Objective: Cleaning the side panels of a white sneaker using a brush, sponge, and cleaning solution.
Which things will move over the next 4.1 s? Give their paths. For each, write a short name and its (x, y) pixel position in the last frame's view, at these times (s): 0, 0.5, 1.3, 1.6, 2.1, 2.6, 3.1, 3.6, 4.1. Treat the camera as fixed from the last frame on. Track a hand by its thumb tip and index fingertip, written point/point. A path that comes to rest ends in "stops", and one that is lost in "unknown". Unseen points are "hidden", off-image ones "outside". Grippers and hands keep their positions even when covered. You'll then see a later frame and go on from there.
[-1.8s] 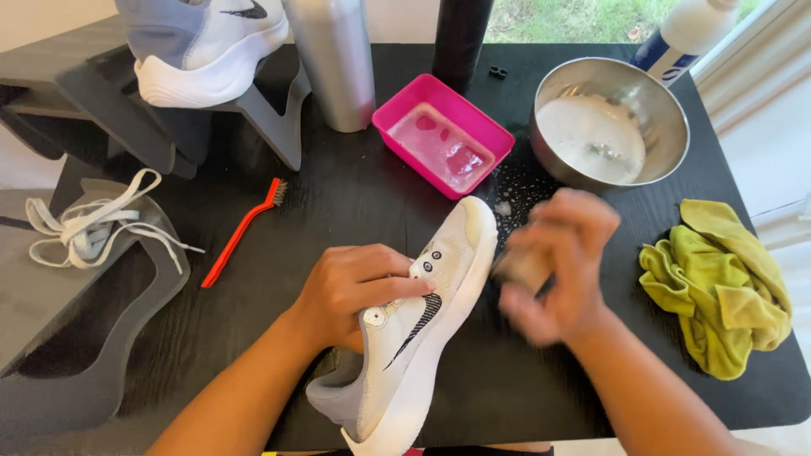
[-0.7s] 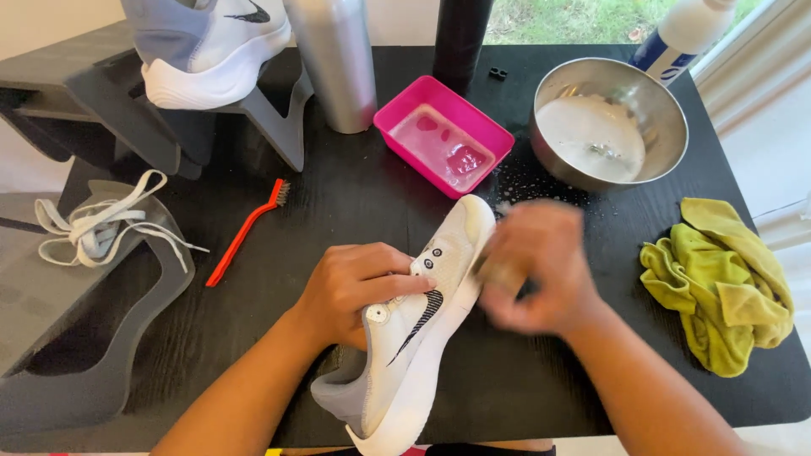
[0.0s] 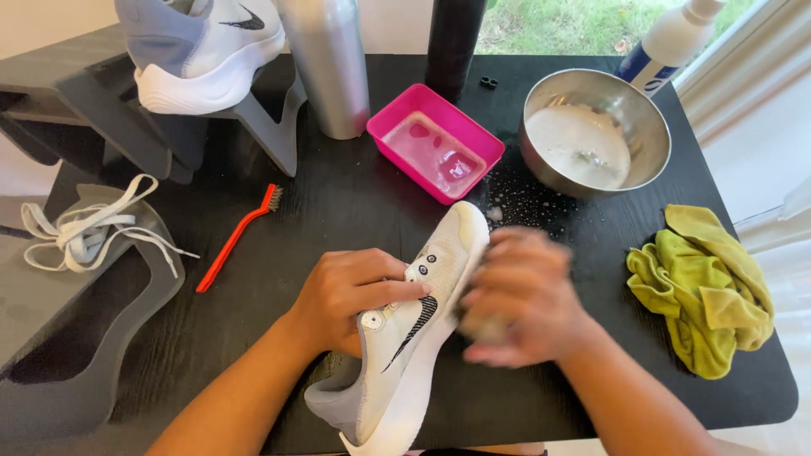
wooden scrub brush: (484, 317) (485, 301) (486, 306) (472, 335) (492, 288) (525, 223) (538, 210) (623, 293) (635, 326)
right hand: (461, 358)/(471, 311) (457, 334)/(467, 289) (465, 327)/(467, 311) (458, 369)/(446, 323) (472, 294)/(473, 283) (504, 234)/(524, 206) (518, 232)/(545, 182) (622, 303)/(655, 298) (652, 339)/(667, 335)

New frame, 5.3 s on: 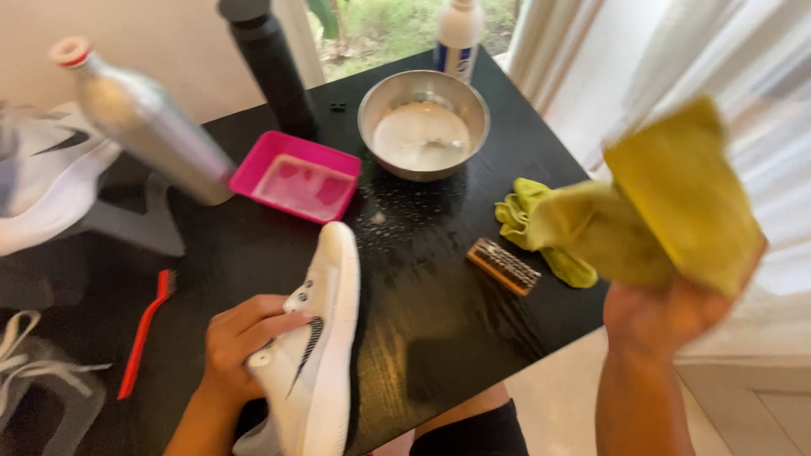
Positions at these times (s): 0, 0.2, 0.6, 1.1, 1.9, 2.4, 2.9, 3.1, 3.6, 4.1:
white sneaker with black swoosh: (310, 352) (306, 353) (303, 352) (299, 359) (290, 362) (277, 391) (279, 389) (268, 359) (283, 344) (300, 345)
pale yellow-green cloth: (659, 209) (498, 326) (418, 359) (361, 217) (422, 325) (322, 336) (337, 295) (319, 379) (419, 291) (541, 186)
left hand: (293, 335)/(308, 319) (293, 335)/(306, 318) (294, 341)/(306, 320) (303, 341)/(301, 331) (296, 329)/(293, 337) (274, 329)/(265, 348) (278, 352)/(285, 361) (260, 316)/(263, 330) (232, 344)/(299, 313) (263, 361)/(303, 317)
right hand: (716, 246)/(733, 218) (542, 309)/(549, 275) (451, 370)/(448, 336) (384, 220)/(366, 217) (387, 396)/(376, 361) (334, 371)/(329, 335) (363, 305)/(342, 270) (330, 407)/(322, 382) (446, 269)/(429, 257) (564, 189)/(595, 162)

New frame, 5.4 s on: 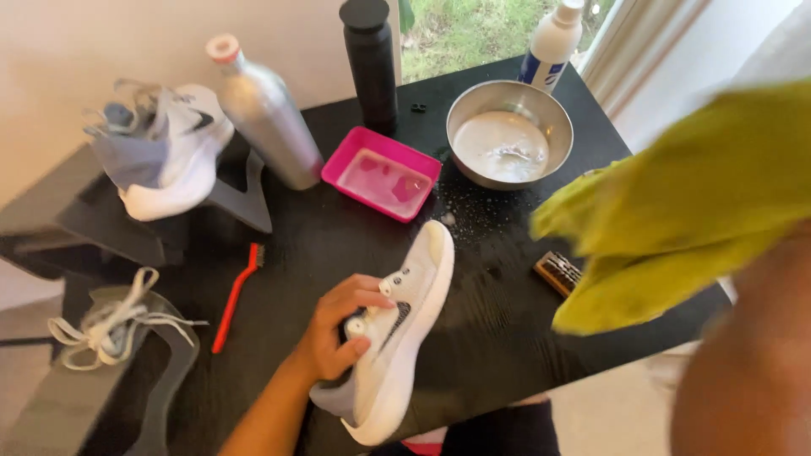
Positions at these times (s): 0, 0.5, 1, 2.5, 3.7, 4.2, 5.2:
white sneaker with black swoosh: (390, 332) (361, 330) (337, 322) (329, 317) (411, 332) (465, 309) (449, 294)
wooden scrub brush: (560, 274) (560, 274) (560, 274) (560, 274) (560, 274) (574, 283) (510, 129)
bright green cloth: hidden (470, 258) (441, 227) (461, 217) (637, 244) (644, 241) (644, 241)
left hand: (368, 338)/(391, 307) (325, 322)/(352, 308) (278, 305)/(317, 296) (260, 289)/(300, 290) (370, 323)/(408, 304) (434, 300)/(461, 274) (434, 304)/(444, 258)

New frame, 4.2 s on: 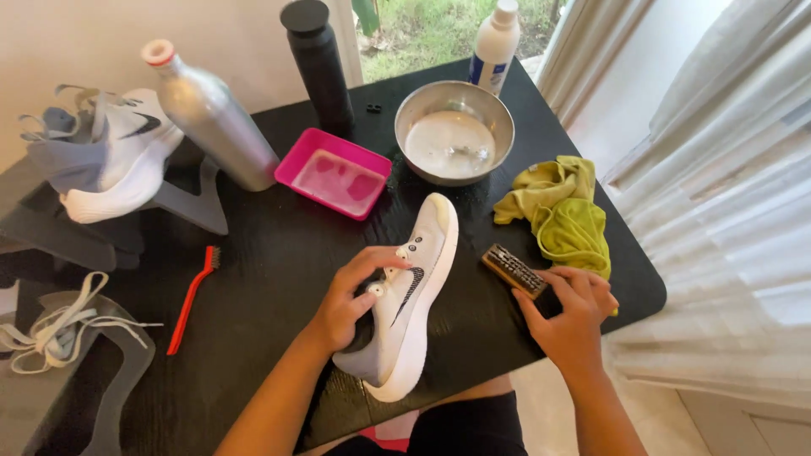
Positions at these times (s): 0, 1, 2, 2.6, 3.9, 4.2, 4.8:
white sneaker with black swoosh: (405, 299) (392, 286) (395, 285) (395, 285) (395, 288) (395, 287) (396, 280)
wooden scrub brush: (516, 272) (460, 130) (465, 101) (473, 83) (477, 89) (496, 84) (511, 107)
left hand: (373, 291)/(404, 266) (379, 296)/(387, 252) stops
right hand: (518, 290)/(538, 271) (455, 145)/(461, 129) (450, 110)/(464, 85) (460, 96)/(480, 71) (484, 103)/(499, 77) (494, 102)/(516, 74) (500, 124)/(525, 100)

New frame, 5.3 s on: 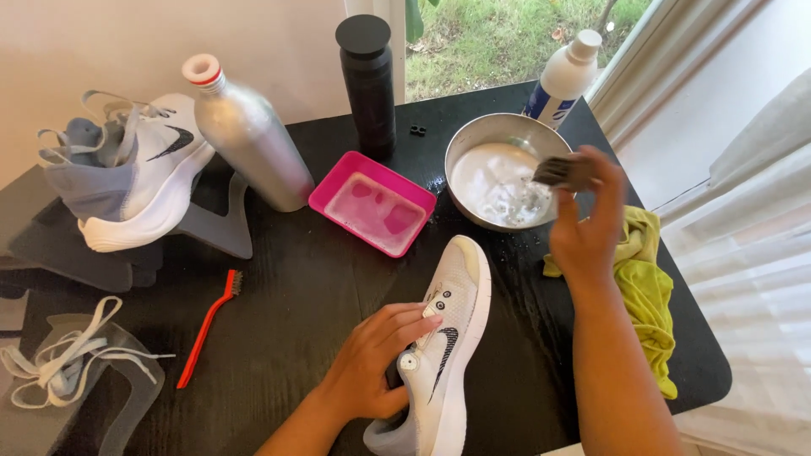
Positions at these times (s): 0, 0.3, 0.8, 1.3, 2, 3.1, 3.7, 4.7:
white sneaker with black swoosh: (441, 352) (442, 353) (441, 354) (440, 353) (442, 353) (444, 354) (442, 353) (430, 371)
wooden scrub brush: (564, 172) (544, 174) (534, 186) (568, 179) (584, 171) (633, 187) (635, 177) (429, 190)
right hand: (568, 190)/(581, 159) (550, 191)/(561, 156) (536, 201)/(553, 168) (564, 195)/(600, 169) (575, 192)/(611, 152) (609, 203)/(645, 184) (613, 192)/(656, 172) (427, 209)/(442, 169)

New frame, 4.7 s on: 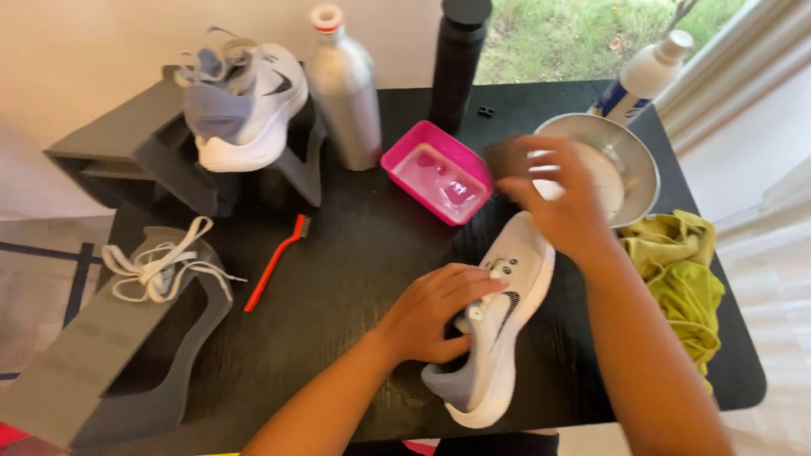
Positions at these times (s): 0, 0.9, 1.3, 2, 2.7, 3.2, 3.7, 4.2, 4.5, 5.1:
white sneaker with black swoosh: (498, 322) (507, 324) (507, 321) (509, 320) (514, 318) (519, 323) (515, 330) (510, 329) (513, 333) (505, 330)
wooden scrub brush: (511, 161) (440, 175) (437, 176) (562, 108) (659, 163) (630, 175) (652, 175) (667, 174) (677, 181) (687, 184)
left hand: (489, 331)/(503, 284) (480, 338)/(509, 295) (477, 338)/(509, 296) (475, 339)/(509, 296) (484, 337)/(513, 296) (484, 330)/(512, 295) (482, 335)/(508, 296) (479, 336)/(505, 295) (483, 333)/(508, 293) (480, 324)/(496, 283)
right hand: (506, 178)/(527, 143) (439, 190)/(438, 165) (438, 192)/(439, 165) (562, 122)/(598, 102) (656, 186)/(705, 172) (630, 187)/(656, 170) (651, 192)/(697, 173) (653, 193)/(690, 174) (668, 191)/(713, 173) (684, 196)/(728, 181)

